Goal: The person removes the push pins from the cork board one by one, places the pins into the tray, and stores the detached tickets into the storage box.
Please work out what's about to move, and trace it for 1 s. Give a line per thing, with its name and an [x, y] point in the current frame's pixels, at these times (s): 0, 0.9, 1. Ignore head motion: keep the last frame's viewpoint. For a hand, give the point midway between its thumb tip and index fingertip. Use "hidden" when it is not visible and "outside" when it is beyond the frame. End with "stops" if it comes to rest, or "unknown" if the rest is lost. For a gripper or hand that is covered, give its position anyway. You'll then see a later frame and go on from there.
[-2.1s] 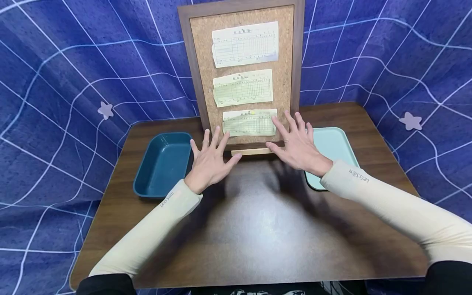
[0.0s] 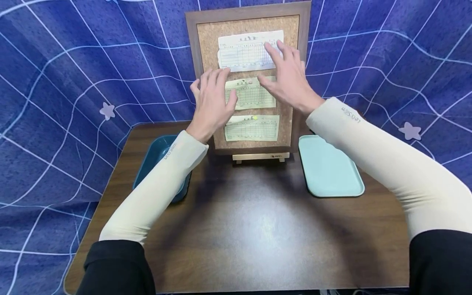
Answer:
left hand: [227, 78] [213, 58] [213, 58]
right hand: [257, 58] [252, 35] [252, 35]

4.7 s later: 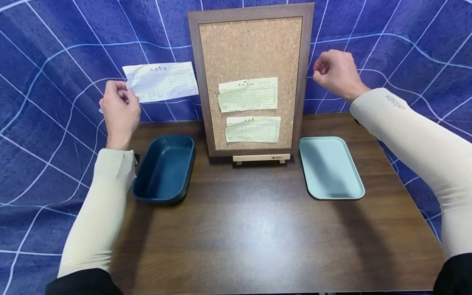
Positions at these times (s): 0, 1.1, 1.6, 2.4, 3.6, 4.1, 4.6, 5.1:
white paper ticket: [162, 82] [162, 153] [169, 161] [176, 161] [164, 166] stops
left hand: [122, 88] [133, 149] [144, 163] [161, 177] [171, 155] [186, 135] [202, 110] [216, 92]
right hand: [312, 71] [316, 121] [313, 137] [313, 156] [311, 140] [302, 129] [289, 112] [266, 92]

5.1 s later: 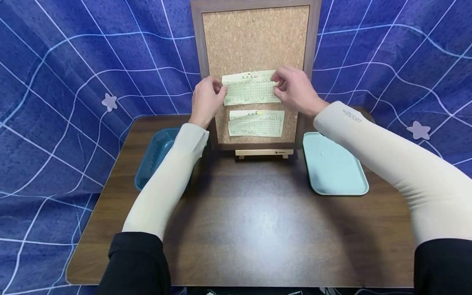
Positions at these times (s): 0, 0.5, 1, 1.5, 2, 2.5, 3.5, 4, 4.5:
pale green paper ticket: [252, 88] [250, 88] [249, 88] [248, 89] [247, 89] [246, 89] [244, 86] [239, 82] [225, 84]
left hand: [219, 85] [219, 81] [220, 84] [219, 84] [219, 85] [219, 84] [215, 80] [207, 80] [192, 84]
right hand: [270, 85] [254, 77] [252, 77] [250, 77] [250, 78] [250, 77] [252, 79] [260, 82] [278, 84]

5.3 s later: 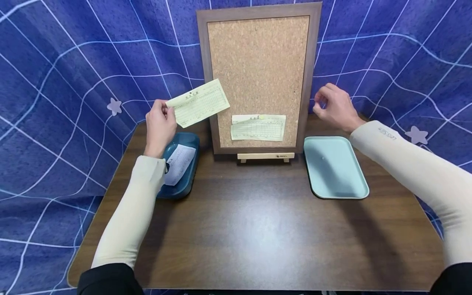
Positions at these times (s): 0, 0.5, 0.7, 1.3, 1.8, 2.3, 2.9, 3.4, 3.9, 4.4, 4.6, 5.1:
pale green paper ticket: [198, 103] [182, 115] [174, 128] [178, 155] [182, 159] [184, 162] stops
left hand: [164, 106] [143, 124] [135, 136] [150, 167] [159, 170] [168, 159] [190, 147] [205, 142] [218, 130] [229, 122] stops
right hand: [312, 103] [316, 120] [317, 130] [317, 151] [315, 155] [312, 146] [304, 139] [298, 136] [286, 130] [272, 123] [265, 119] [258, 119]

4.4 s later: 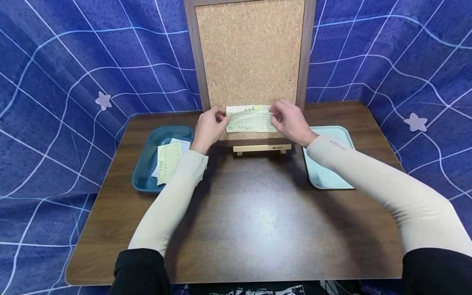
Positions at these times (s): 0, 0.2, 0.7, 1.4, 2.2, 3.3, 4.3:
creased pale green paper ticket: [252, 119] [252, 118] [249, 119] [246, 120] [243, 115] [186, 124] [162, 156]
left hand: [223, 115] [224, 114] [223, 117] [223, 116] [209, 113] [151, 123] [131, 155]
right hand: [268, 115] [260, 111] [253, 111] [250, 111] [264, 112] [288, 114] [314, 128]

